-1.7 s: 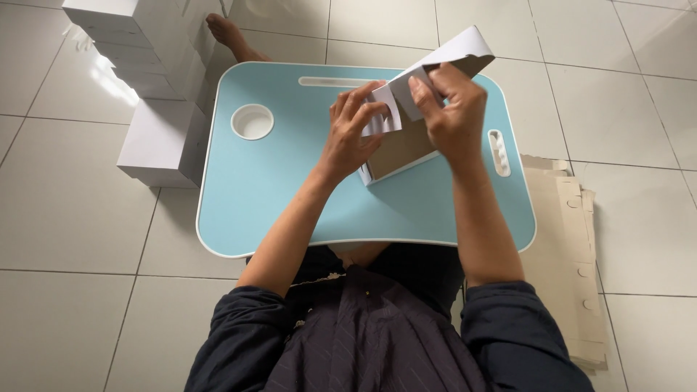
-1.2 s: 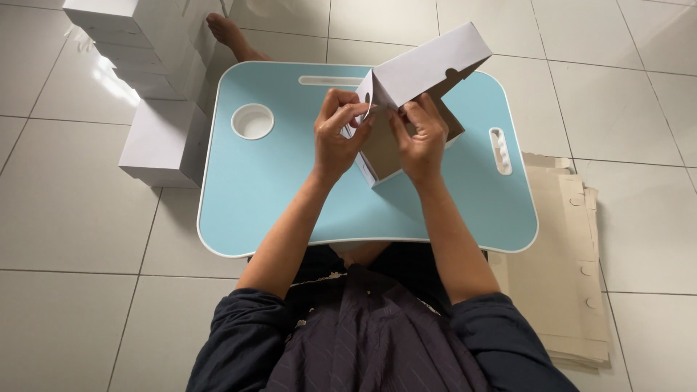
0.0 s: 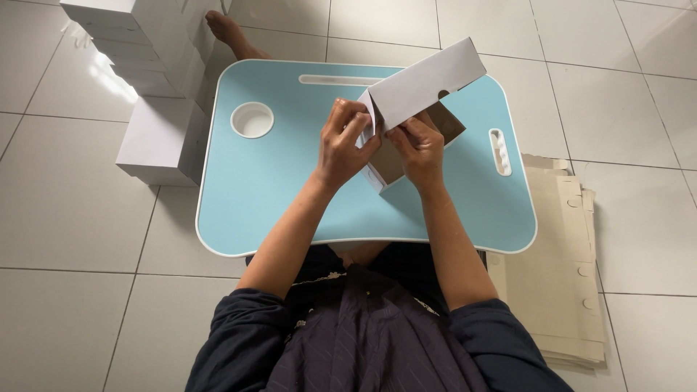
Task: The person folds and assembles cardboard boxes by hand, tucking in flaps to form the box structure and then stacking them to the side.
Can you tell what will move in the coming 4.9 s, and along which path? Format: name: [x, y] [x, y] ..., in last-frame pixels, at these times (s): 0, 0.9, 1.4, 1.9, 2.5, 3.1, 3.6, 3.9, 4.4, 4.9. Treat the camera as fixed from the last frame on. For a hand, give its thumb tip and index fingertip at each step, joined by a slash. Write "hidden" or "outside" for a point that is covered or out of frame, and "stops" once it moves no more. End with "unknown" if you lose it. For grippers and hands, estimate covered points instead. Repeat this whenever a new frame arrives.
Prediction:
white cardboard box with lid: [412, 114] [413, 112] [417, 114] [416, 118] [407, 116] [387, 114] [381, 110] [383, 119] [382, 112] [379, 128]
left hand: [378, 121]/[370, 128] [380, 123]/[378, 123] [378, 121]/[382, 119] [380, 123]/[379, 123] [365, 111]/[348, 76] [314, 92]/[326, 39] [316, 101]/[319, 67] [322, 99]/[326, 71] [325, 95]/[318, 106] [300, 113]/[329, 80]
right hand: [389, 125]/[386, 124] [386, 129]/[389, 119] [389, 129]/[391, 118] [391, 121]/[387, 105] [390, 135]/[380, 120] [419, 116]/[422, 97] [450, 94]/[434, 87] [432, 110]/[431, 121] [438, 101]/[430, 100] [426, 112]/[427, 89]

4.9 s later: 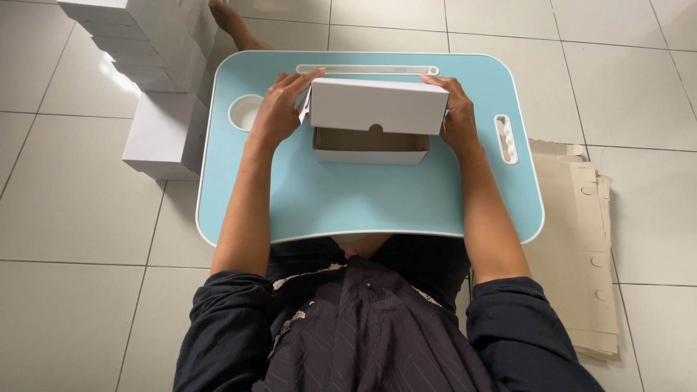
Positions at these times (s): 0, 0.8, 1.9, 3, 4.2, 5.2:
white cardboard box with lid: [376, 118] [374, 114] [360, 101] [149, 137] [155, 122] [275, 135]
left hand: [295, 104]/[322, 69] [285, 99]/[302, 48] [323, 95]/[313, 81] [137, 162]/[125, 177] [141, 144]/[154, 149] [451, 161]/[448, 131]
right hand: [425, 99]/[425, 75] [444, 91]/[445, 59] [418, 107]/[412, 81] [413, 118]/[409, 103] [415, 120]/[409, 111] [490, 147]/[485, 130]

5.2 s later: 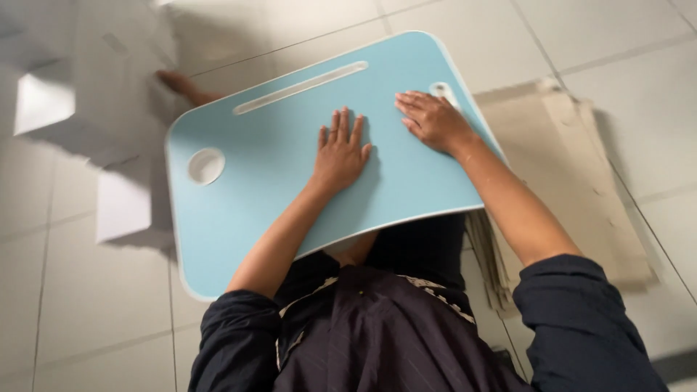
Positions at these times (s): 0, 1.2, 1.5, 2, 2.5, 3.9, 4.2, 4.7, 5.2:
flat die-cut cardboard box blank: [555, 185] [555, 185] [526, 186] [529, 179] [529, 185] [248, 142] [265, 136] [246, 126] [255, 128]
left hand: [370, 145]/[360, 117] [440, 145]/[442, 114] [449, 144]/[453, 114] [453, 146]/[459, 117] [470, 165]/[479, 161] [269, 181]/[259, 148] [305, 250]/[300, 183] [271, 214]/[268, 214] [294, 214]/[292, 183]
right hand: [403, 120]/[395, 105] [451, 189]/[450, 165] [476, 180]/[470, 160] [525, 169]/[515, 152] [565, 141]/[555, 126] [243, 148]/[228, 133] [307, 200]/[293, 162] [337, 195]/[334, 195] [332, 171]/[327, 163]

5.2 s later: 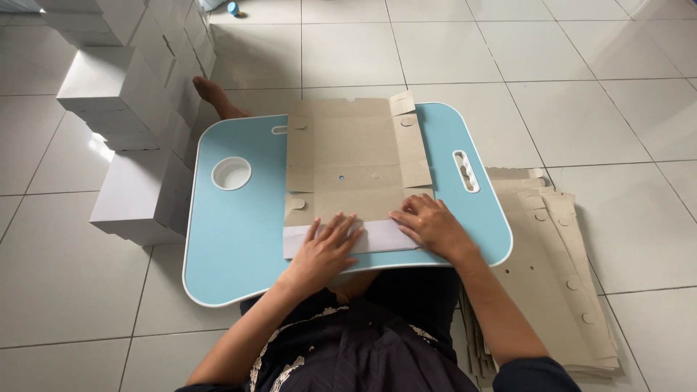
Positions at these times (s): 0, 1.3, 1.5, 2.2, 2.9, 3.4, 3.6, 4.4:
flat die-cut cardboard box blank: [355, 176] [360, 158] [360, 157] [351, 157] [354, 159] [360, 171] stops
left hand: [355, 261]/[363, 231] [297, 191]/[285, 157] [302, 167]/[285, 141] [382, 190]/[383, 166] [391, 202]/[385, 171] [362, 174]/[358, 176] [343, 162]/[337, 141] [388, 167]/[387, 143]
right hand: [398, 226]/[393, 217] [432, 173]/[439, 147] [422, 145]/[429, 130] [407, 156]/[412, 135] [361, 114]/[367, 109] [360, 140]/[369, 144] [359, 148]/[362, 148] [395, 145]/[403, 130]

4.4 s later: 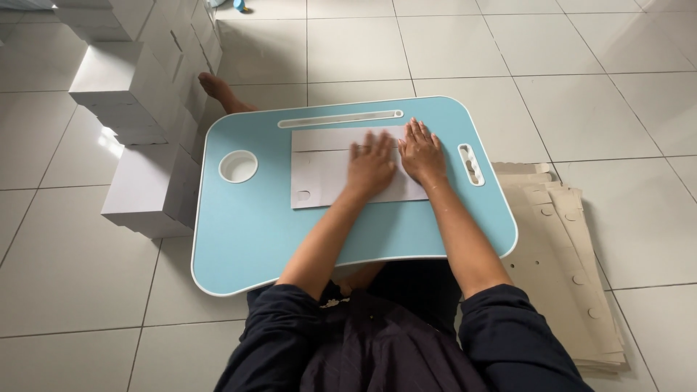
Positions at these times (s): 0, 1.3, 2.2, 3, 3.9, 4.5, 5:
left hand: [391, 162]/[391, 138] [339, 150]/[333, 131] [320, 144]/[305, 124] [330, 157]/[327, 127] [354, 227]/[354, 201] [313, 241]/[304, 209] [295, 243]/[304, 242]
right hand: [399, 140]/[407, 125] [386, 145]/[394, 127] [421, 126]/[423, 122] [384, 134]/[397, 131] [365, 233]/[363, 212] [425, 229]/[427, 193] [442, 231]/[438, 229]

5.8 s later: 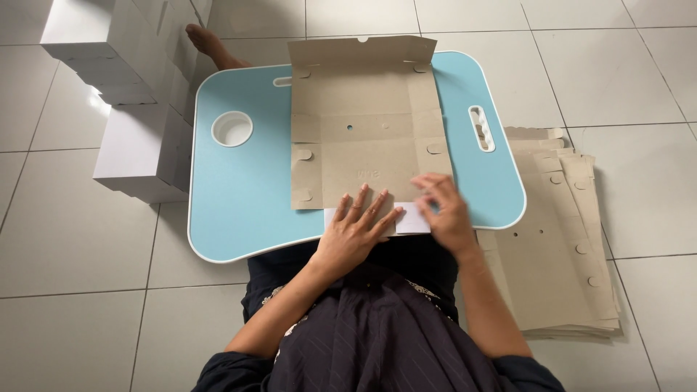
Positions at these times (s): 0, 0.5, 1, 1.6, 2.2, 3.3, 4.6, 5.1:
flat die-cut cardboard box blank: [367, 133] [365, 131] [360, 130] [360, 130] [365, 129] [361, 157] [364, 153] [367, 153]
left hand: [386, 239]/[401, 210] [384, 228]/[399, 203] [385, 231]/[394, 199] [289, 163]/[292, 138] [368, 145]/[365, 119] [387, 158]/[393, 137] [287, 60]/[300, 55] [347, 81]/[334, 63]
right hand: [415, 200]/[411, 182] [438, 134]/[431, 119] [384, 152]/[393, 128] [384, 152]/[393, 129] [384, 153]/[391, 130] [436, 86]/[430, 75] [373, 87]/[386, 71] [368, 89]/[384, 68]

